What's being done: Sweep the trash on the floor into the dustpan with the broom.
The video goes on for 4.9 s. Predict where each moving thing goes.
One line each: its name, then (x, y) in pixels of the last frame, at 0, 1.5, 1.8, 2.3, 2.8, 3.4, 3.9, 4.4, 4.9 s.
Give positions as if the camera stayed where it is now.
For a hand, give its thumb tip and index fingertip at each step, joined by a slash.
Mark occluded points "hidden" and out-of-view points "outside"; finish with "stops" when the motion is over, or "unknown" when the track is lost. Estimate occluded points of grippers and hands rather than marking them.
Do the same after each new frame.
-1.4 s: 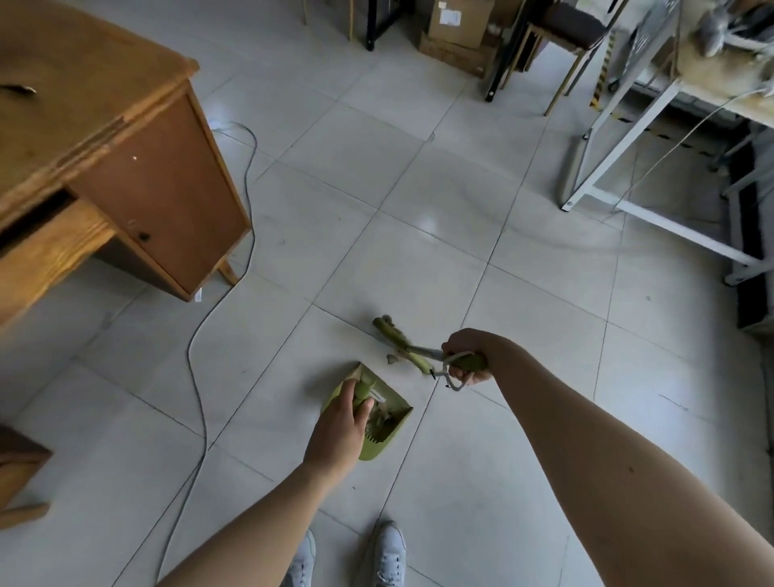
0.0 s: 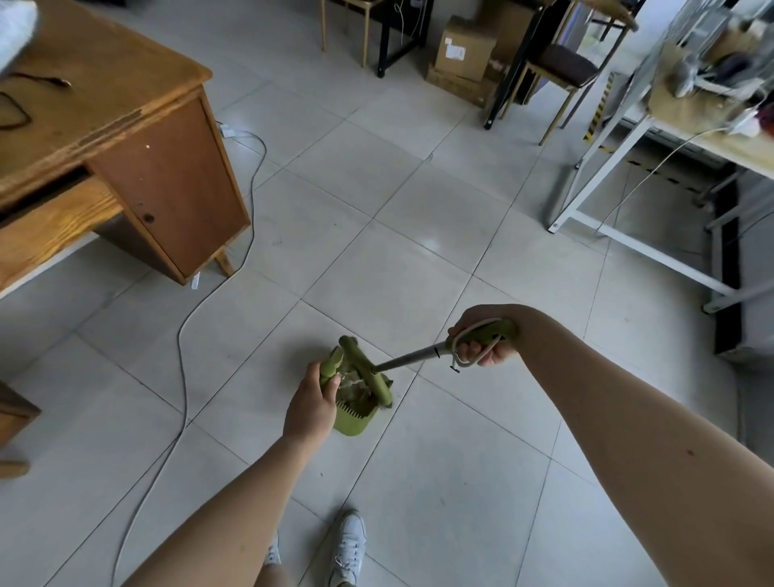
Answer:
green broom with metal shaft and cord loop: (414, 357) (468, 319) (463, 283) (429, 302) (441, 301) (473, 253) (471, 261) (449, 284) (407, 273)
green long-handled dustpan: (352, 401) (367, 323) (368, 324) (365, 329) (364, 331) (369, 316) (352, 332) (345, 340) (324, 350)
small pile of trash scraps: (360, 396) hidden (373, 316) hidden hidden (381, 309) (366, 324) (356, 331) (340, 339)
left hand: (334, 375)/(330, 368) (345, 278)/(338, 277) (348, 269)/(340, 270) (344, 257)/(339, 262) (336, 255)/(331, 261) (343, 242)/(335, 250) (338, 241)/(326, 246) (334, 244)/(323, 249) (316, 251)/(302, 252)
right hand: (452, 338)/(455, 347) (514, 270)/(526, 276) (520, 250)/(527, 254) (471, 281)/(474, 284) (479, 276)/(488, 285) (525, 219)/(532, 229) (542, 218)/(547, 225) (505, 239)/(509, 253) (438, 220)/(455, 239)

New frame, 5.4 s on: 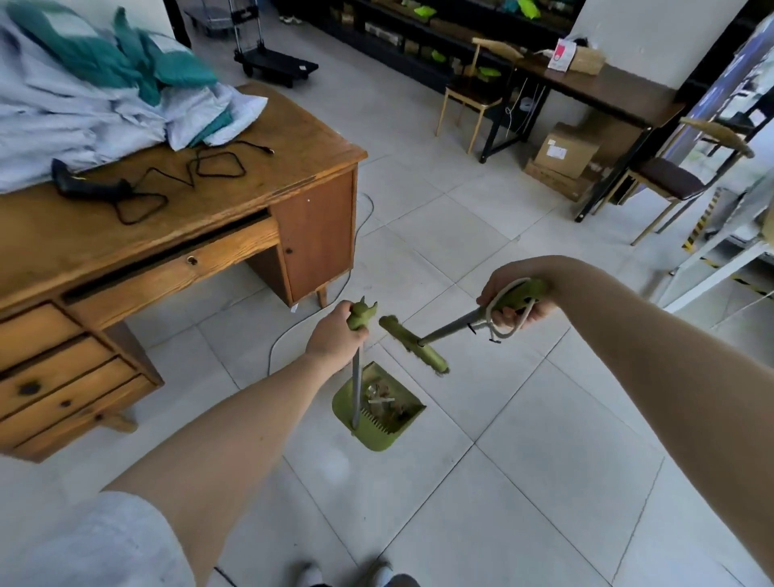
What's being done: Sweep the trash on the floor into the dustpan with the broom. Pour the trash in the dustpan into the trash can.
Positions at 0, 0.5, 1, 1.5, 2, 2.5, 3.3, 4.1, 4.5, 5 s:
green broom with metal shaft and cord loop: (452, 327) (378, 359) (218, 483) outside hidden hidden hidden outside outside outside
green long-handled dustpan: (373, 405) (307, 437) (230, 585) outside outside hidden hidden hidden hidden hidden
small pile of trash scraps: (385, 403) (319, 428) (242, 560) outside outside hidden hidden hidden hidden hidden
left hand: (366, 325)/(359, 311) (278, 357)/(253, 346) (93, 521)/(65, 516) outside unknown
right hand: (482, 307)/(485, 315) (400, 326)/(405, 327) (223, 410)/(226, 436) outside unknown

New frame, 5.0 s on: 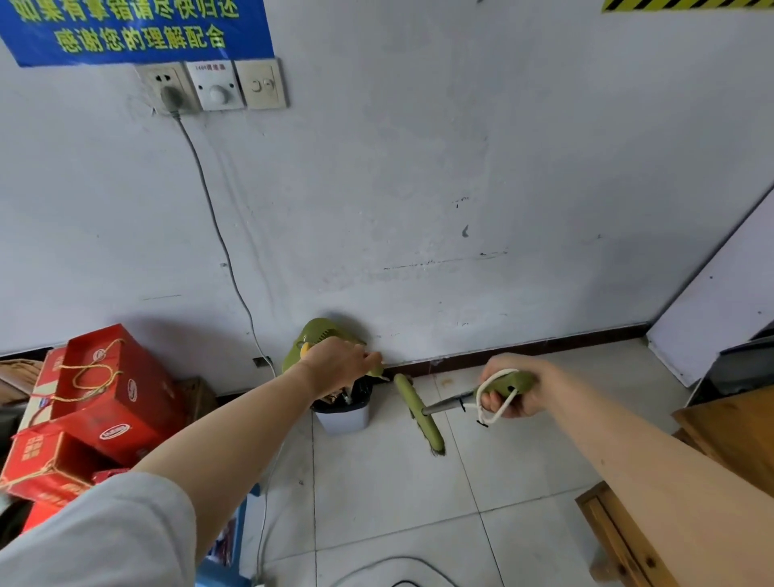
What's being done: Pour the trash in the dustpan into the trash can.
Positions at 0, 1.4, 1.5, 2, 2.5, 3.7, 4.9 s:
green broom with metal shaft and cord loop: (450, 403) (421, 423) (417, 425) (416, 437) (411, 435) (448, 453) (311, 481)
green long-handled dustpan: (318, 340) (317, 370) (313, 368) (312, 365) (287, 371) (328, 400) outside
left hand: (338, 359)/(361, 351) (291, 405)/(302, 396) (279, 418)/(297, 408) (281, 414)/(305, 403) (311, 432)/(332, 417) (324, 380)/(343, 360) (232, 537)/(216, 530)
right hand: (483, 390)/(481, 399) (456, 413)/(450, 422) (452, 415)/(446, 425) (449, 426)/(447, 435) (447, 423)/(445, 432) (484, 438)/(482, 448) (335, 477)/(330, 486)

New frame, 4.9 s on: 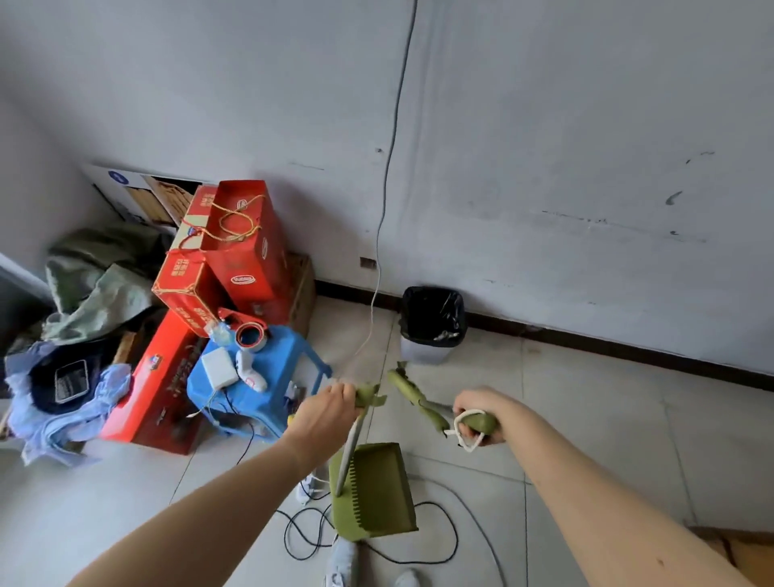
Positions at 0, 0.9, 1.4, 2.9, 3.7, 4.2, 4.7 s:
green broom with metal shaft and cord loop: (440, 409) (414, 362) (440, 369) (547, 422) (635, 402) (641, 406) (639, 425)
green long-handled dustpan: (366, 488) (369, 366) (380, 387) (407, 455) (479, 349) (490, 312) (482, 306)
left hand: (355, 427)/(343, 414) (360, 348)/(348, 351) (372, 363)/(359, 367) (380, 318)/(347, 322) (419, 229)/(407, 250) (380, 232)/(375, 247) (372, 258)/(367, 256)
right hand: (465, 417)/(461, 424) (432, 370)/(426, 376) (468, 375)/(461, 381) (603, 419)/(613, 437) (708, 415)/(725, 434) (724, 424)/(733, 439) (714, 445)/(728, 468)

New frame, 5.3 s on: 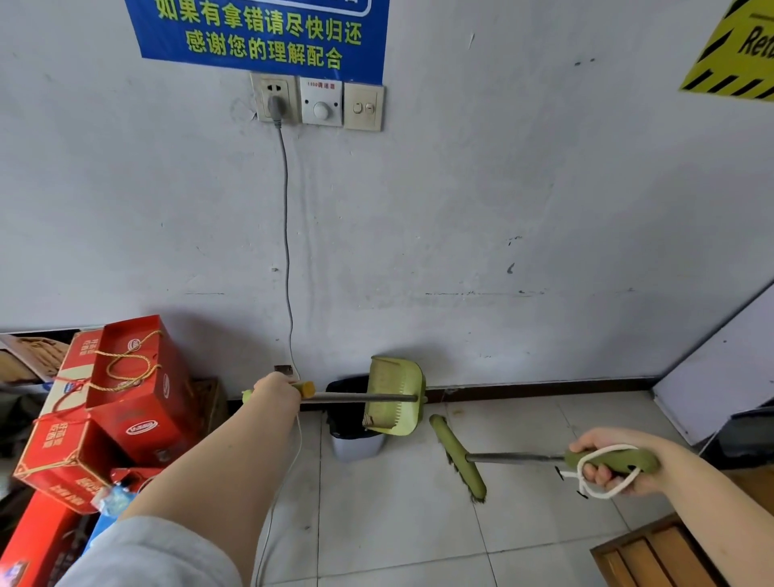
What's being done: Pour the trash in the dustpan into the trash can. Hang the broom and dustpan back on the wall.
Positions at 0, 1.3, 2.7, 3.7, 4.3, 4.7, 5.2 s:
green broom with metal shaft and cord loop: (518, 458) (539, 473) (581, 426) (639, 253) (687, 207) (692, 173) (667, 165)
green long-handled dustpan: (392, 397) (424, 468) (510, 450) (582, 306) (613, 265) (624, 220) (604, 217)
left hand: (287, 388)/(286, 390) (357, 381)/(343, 396) (511, 359)/(500, 353) (643, 251)/(599, 240) (658, 213)/(608, 203) (679, 176)/(632, 161) (659, 150)/(615, 154)
right hand: (574, 454)/(583, 469) (589, 455)/(594, 474) (597, 386)/(585, 390) (662, 169)/(663, 177) (694, 128)/(701, 132) (722, 87)/(721, 93) (689, 80)/(687, 88)

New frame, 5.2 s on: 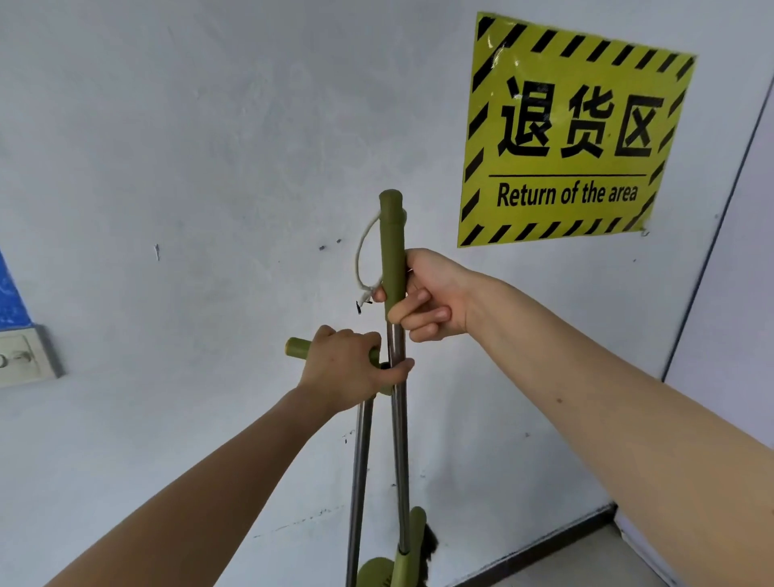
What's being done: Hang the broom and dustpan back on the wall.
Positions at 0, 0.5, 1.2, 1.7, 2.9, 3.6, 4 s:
green broom with metal shaft and cord loop: (400, 405) (372, 428) (317, 415) (334, 431) (346, 441) (328, 430) (350, 388)
green long-handled dustpan: (360, 478) (321, 489) (294, 483) (319, 486) (328, 462) (313, 436) (338, 393)
left hand: (410, 359)/(364, 366) (376, 379)/(342, 387) (330, 338)/(291, 353) (342, 346)/(304, 365) (308, 258)/(327, 242) (335, 296)/(337, 288) (327, 270)/(333, 264)
right hand: (390, 283)/(384, 298) (365, 428)/(366, 415) (308, 405)/(301, 403) (316, 433)/(300, 416) (331, 477)/(323, 475) (343, 309)/(344, 313) (346, 267)/(347, 274)

